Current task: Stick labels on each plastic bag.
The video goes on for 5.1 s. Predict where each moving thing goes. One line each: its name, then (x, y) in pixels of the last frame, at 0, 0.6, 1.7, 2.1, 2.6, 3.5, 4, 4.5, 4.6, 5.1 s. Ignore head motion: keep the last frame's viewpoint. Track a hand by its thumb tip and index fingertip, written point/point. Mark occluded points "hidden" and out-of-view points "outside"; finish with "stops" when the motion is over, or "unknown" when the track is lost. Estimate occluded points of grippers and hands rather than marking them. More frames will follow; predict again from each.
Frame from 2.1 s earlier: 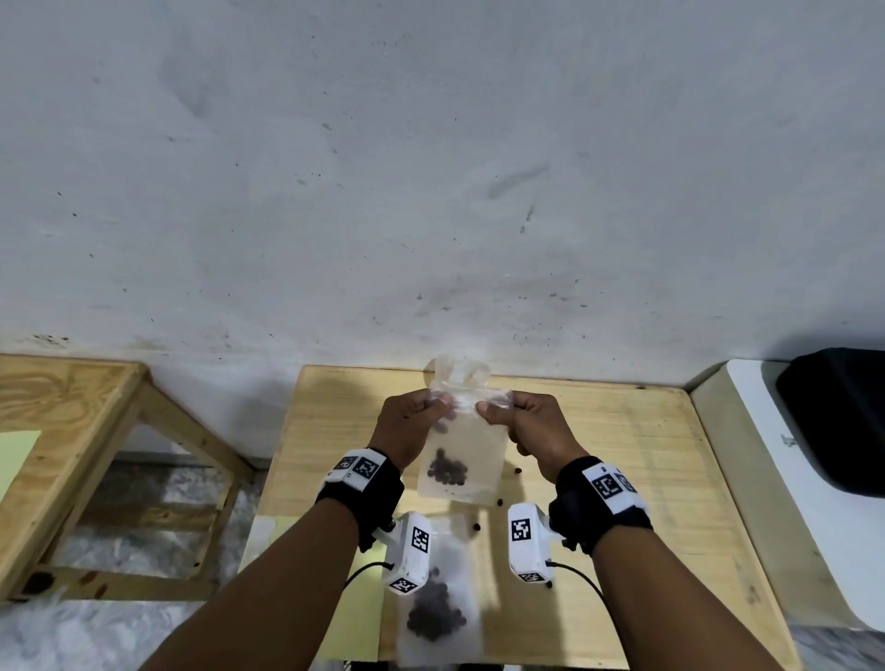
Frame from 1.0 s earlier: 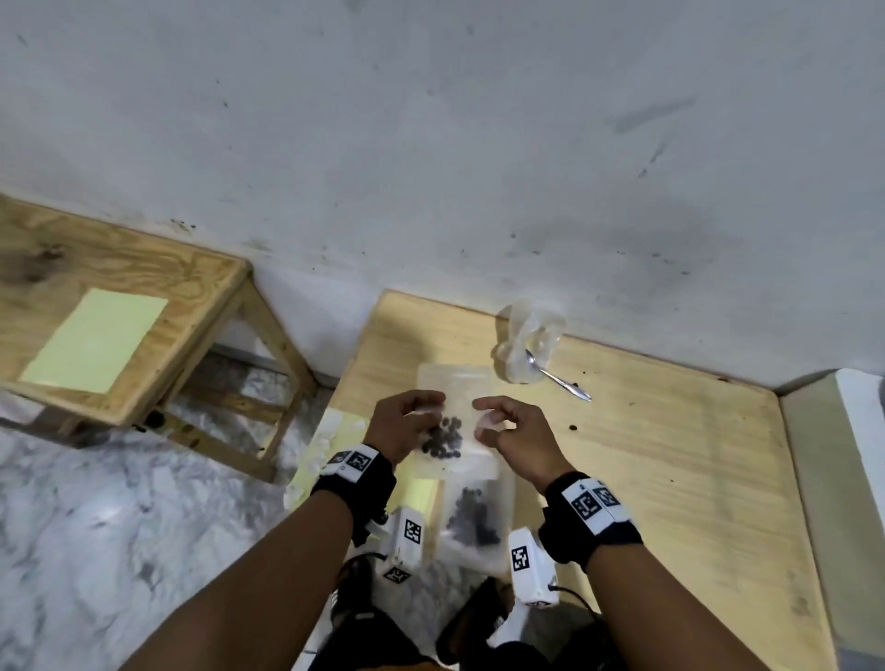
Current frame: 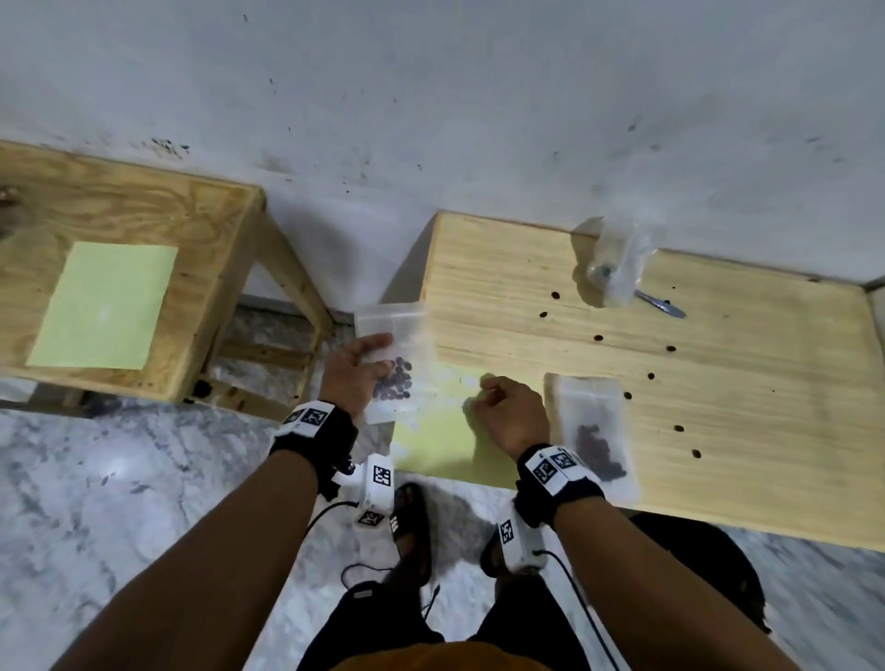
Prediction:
clear zip bag of black granules: (396, 361) (400, 366) (436, 372) (437, 374) (435, 368) (701, 397) (788, 442) stops
small white label: hidden (466, 381) (440, 346) (439, 349) (438, 345) (703, 369) (789, 423) stops
left hand: (387, 370)/(391, 342) (391, 360)/(394, 344) (430, 341)/(433, 328) (434, 352)/(436, 331) (429, 343)/(432, 327) (681, 403)/(678, 385) (790, 456)/(763, 431) (699, 399)/(706, 390) (655, 392)/(659, 383) (569, 430)/(568, 420)
right hand: (475, 401)/(477, 387) (478, 378)/(476, 381) (442, 343)/(482, 330) (447, 354)/(476, 344) (443, 348)/(465, 338) (722, 424)/(730, 410) (802, 478)/(809, 463) (709, 438)/(719, 436) (665, 437)/(676, 433) (600, 444)/(628, 426)

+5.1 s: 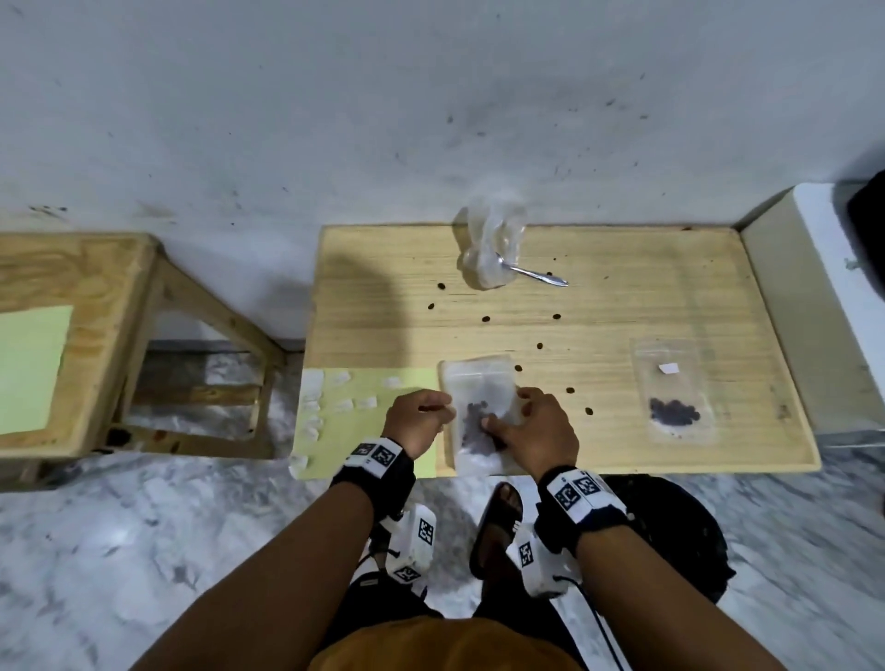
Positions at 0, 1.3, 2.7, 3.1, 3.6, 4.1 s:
clear zip bag of black granules: (483, 412) (353, 372) (337, 372) (371, 376) (383, 375) (396, 372)
small white label: (393, 382) hidden (370, 349) (370, 348) (381, 352) (396, 347)
left hand: (451, 411)/(451, 402) (347, 378)/(345, 353) (329, 371)/(326, 351) (361, 379)/(359, 344) (368, 350)/(370, 335) (382, 347)/(385, 333)
right hand: (479, 419)/(513, 397) (418, 374)/(405, 362) (371, 354)/(375, 332) (369, 350)/(377, 343) (386, 339)/(414, 337) (403, 351)/(425, 343)

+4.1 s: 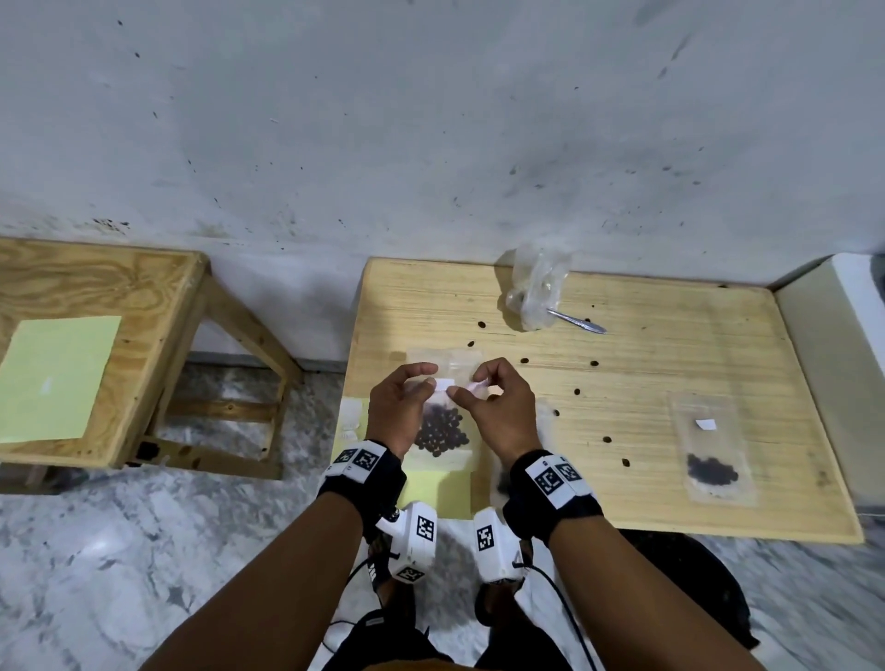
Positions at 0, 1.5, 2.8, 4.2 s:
clear zip bag of black granules: (442, 410) (714, 444) stops
clear zip bag of black granules: (539, 429) (539, 429) (499, 439) (362, 421)
small white label: (444, 385) (710, 421) stops
small white label: hidden hidden (409, 438) (382, 401)
left hand: (432, 384)/(435, 371) (673, 420)/(673, 407) (483, 440)/(489, 423) (359, 420)/(355, 394)
right hand: (453, 390)/(476, 384) (693, 446)/(691, 435) (516, 448)/(519, 428) (392, 405)/(405, 386)

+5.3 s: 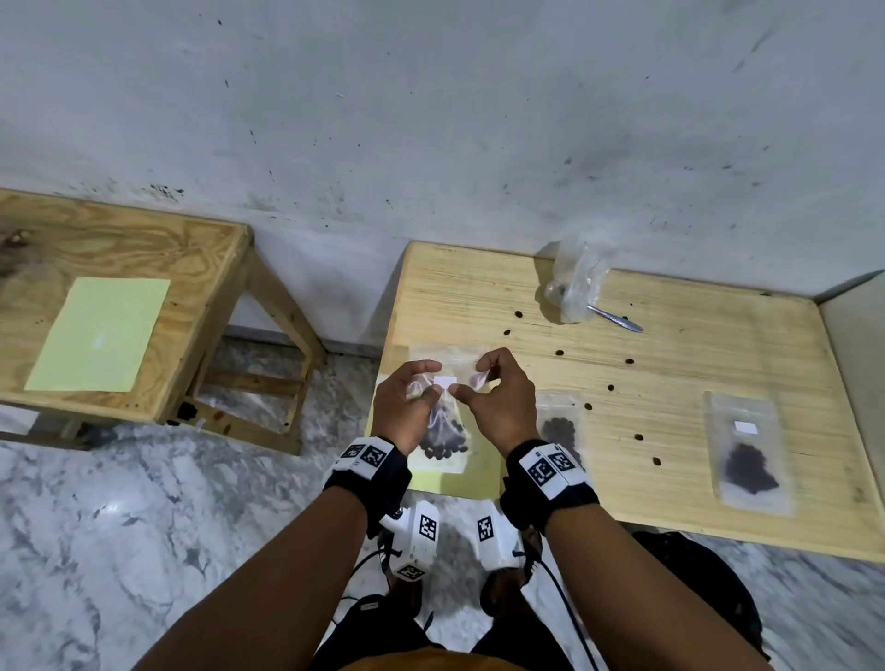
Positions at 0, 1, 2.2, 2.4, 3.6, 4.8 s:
clear zip bag of black granules: (442, 410) (731, 449) (752, 453) stops
clear zip bag of black granules: (559, 427) (559, 427) (556, 446) (556, 447) (352, 383) (406, 395)
small white label: (444, 383) (737, 421) (753, 430) stops
small white label: (418, 416) (418, 416) (418, 416) (418, 416) hidden (408, 370)
left hand: (437, 386)/(442, 369) (710, 443)/(703, 420) (532, 433)/(531, 424) (534, 444)/(533, 433) (344, 389)/(348, 377) (406, 402)/(404, 359)
right hand: (452, 385)/(479, 372) (751, 474)/(759, 457) (562, 468)/(580, 448) (560, 473)/(576, 454) (432, 418)/(433, 404) (409, 370)/(426, 355)

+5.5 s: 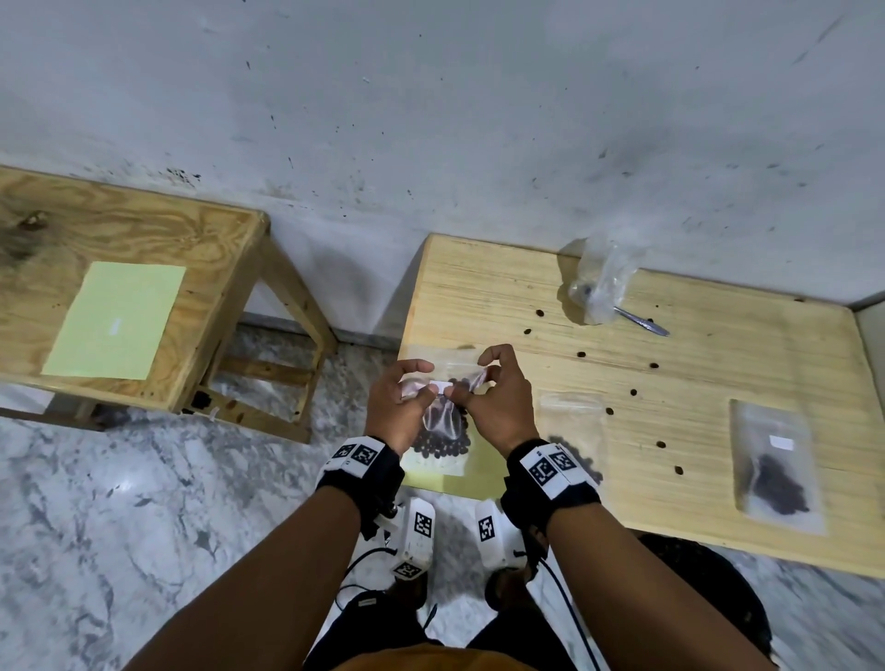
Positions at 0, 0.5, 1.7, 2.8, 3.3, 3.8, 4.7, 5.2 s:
clear zip bag of black granules: (441, 412) (494, 404) (777, 465) stops
clear zip bag of black granules: (573, 443) (573, 443) (573, 443) (568, 447) (557, 425) (388, 382) (363, 380) (414, 386)
small white label: (438, 387) (496, 379) (797, 447) stops
small white label: (435, 386) (435, 386) (435, 386) (435, 386) (435, 386) (435, 383) (433, 377) (420, 364)
left hand: (431, 388)/(431, 370) (489, 395)/(489, 364) (748, 456)/(748, 436) (557, 457)/(567, 437) (542, 432)/(557, 410) (387, 392)/(390, 371) (354, 374)/(354, 359) (411, 388)/(406, 346)
right hand: (446, 390)/(478, 366) (521, 392)/(547, 392) (791, 477)/(804, 460) (584, 478)/(591, 457) (576, 452)/(581, 432) (466, 398)/(469, 394) (434, 380)/(449, 382) (417, 368)/(433, 353)

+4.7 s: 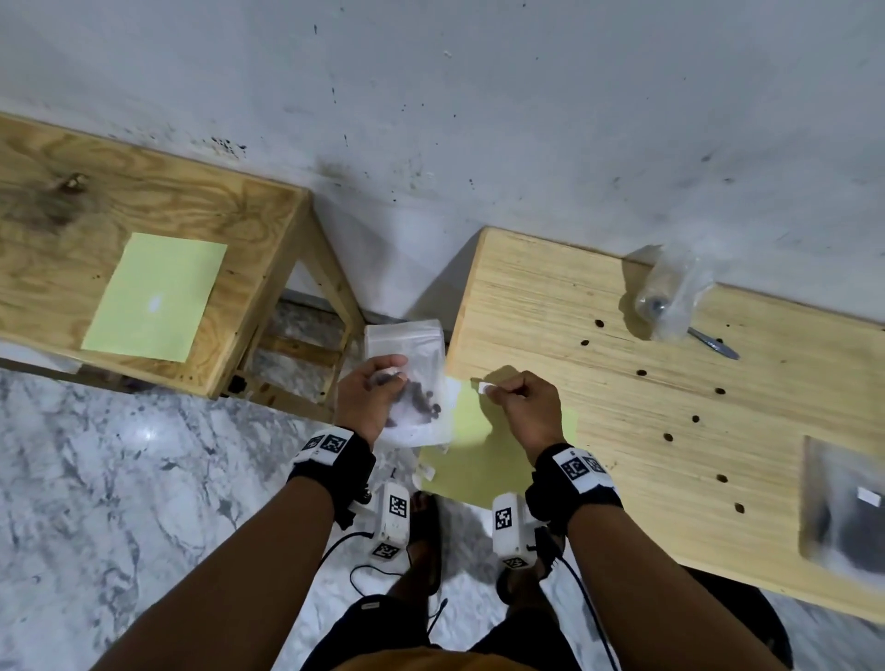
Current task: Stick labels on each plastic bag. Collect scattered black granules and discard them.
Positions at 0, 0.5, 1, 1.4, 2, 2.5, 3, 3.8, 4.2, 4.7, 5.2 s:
clear zip bag of black granules: (409, 383) (467, 398) (494, 415) (501, 420) (551, 419) (749, 484) (846, 516) (873, 485) stops
small white label: (485, 387) (478, 378) (499, 389) (507, 397) (560, 392) (790, 469) outside hidden hidden hidden hidden
metal spoon: (702, 338) (702, 338) (702, 338) (702, 338) (702, 338) (702, 338) (702, 338) (703, 329) (692, 326) (761, 317) (767, 352)
crumpled clear plastic bag: (673, 291) (673, 291) (673, 291) (673, 291) (673, 291) (673, 291) (673, 291) (675, 294) (674, 292) (665, 292) (643, 301)
left hand: (402, 378)/(404, 362) (466, 402)/(463, 356) (488, 393)/(496, 370) (498, 396)/(504, 380) (550, 410)/(547, 372) (760, 497)/(749, 462) (869, 531)/(854, 497) (687, 317)/(701, 302) (690, 303)/(687, 287) (678, 289)/(675, 275) (650, 292)/(651, 284)
right hand: (485, 391)/(503, 396) (474, 381)/(494, 367) (507, 385)/(546, 375) (514, 401)/(550, 386) (572, 449)/(584, 438) (786, 519)/(796, 502) (877, 545)/outside (730, 345)/(719, 333) (709, 331)/(703, 329) (775, 342)/(775, 335) (767, 371)/(767, 368)

